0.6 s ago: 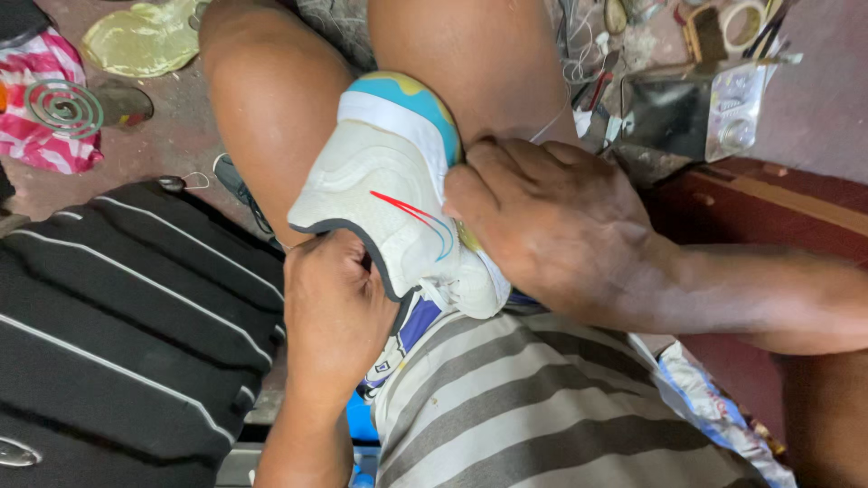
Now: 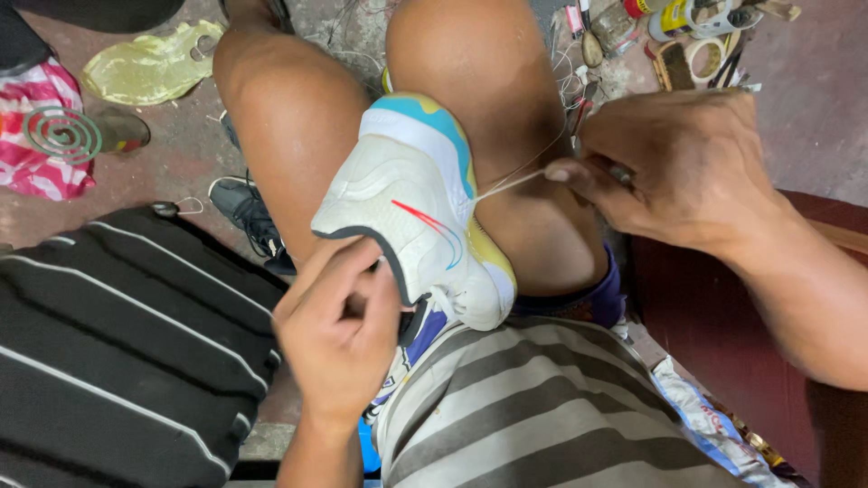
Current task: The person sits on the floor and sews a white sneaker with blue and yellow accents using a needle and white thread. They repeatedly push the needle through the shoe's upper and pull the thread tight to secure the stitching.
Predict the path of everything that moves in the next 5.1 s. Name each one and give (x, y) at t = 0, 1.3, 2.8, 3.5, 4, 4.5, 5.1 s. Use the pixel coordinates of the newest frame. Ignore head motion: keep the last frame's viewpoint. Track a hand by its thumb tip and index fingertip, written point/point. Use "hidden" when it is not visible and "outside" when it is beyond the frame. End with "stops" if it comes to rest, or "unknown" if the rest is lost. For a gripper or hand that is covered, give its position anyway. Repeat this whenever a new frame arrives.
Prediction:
white sneaker with blue and yellow accents: (414, 206) (433, 170) (406, 201) (403, 210) (408, 205) (411, 197) (397, 214)
sewing awl needle with yellowish handle: (617, 174) (554, 220) (508, 215) (535, 211) (598, 188) (511, 206) (458, 217)
white thread: (513, 184) hidden (528, 125) (496, 163) (522, 200) (509, 99) (505, 68)
left hand: (383, 265)/(376, 258) (493, 247)/(491, 126) (375, 261)/(361, 280) (388, 258)/(375, 243) (379, 260)/(360, 273) (377, 239)/(362, 287) (423, 254)/(395, 225)
right hand: (548, 182)/(601, 168) (493, 246)/(497, 220) (456, 276)/(458, 172) (506, 252)/(495, 115) (599, 192)/(596, 183) (484, 244)/(483, 172) (390, 192)/(414, 196)

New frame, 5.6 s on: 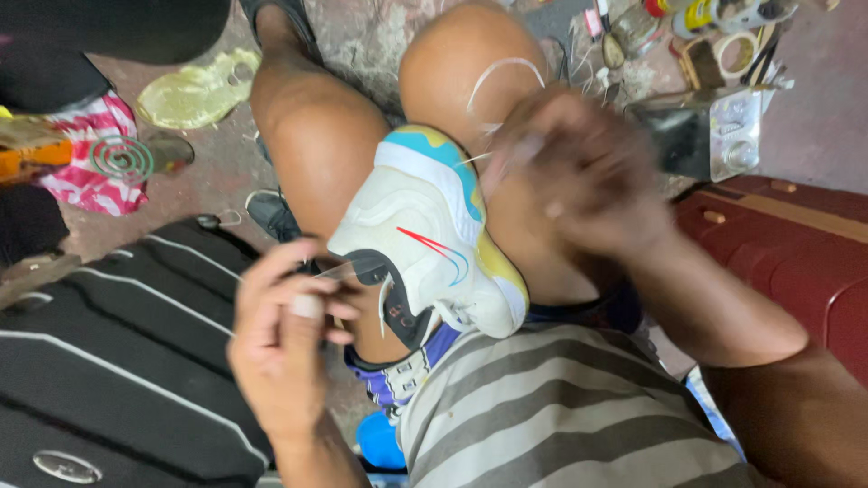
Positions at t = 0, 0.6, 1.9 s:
sewing awl needle with yellowish handle: (526, 152) (542, 228) hidden
white thread: (488, 79) (524, 174) (548, 158)
left hand: (307, 290)/(321, 279) (409, 251)/(413, 262) (438, 245)/(428, 282)
right hand: (518, 149)/(524, 161) (523, 230)/(506, 205) (493, 239)/(489, 217)

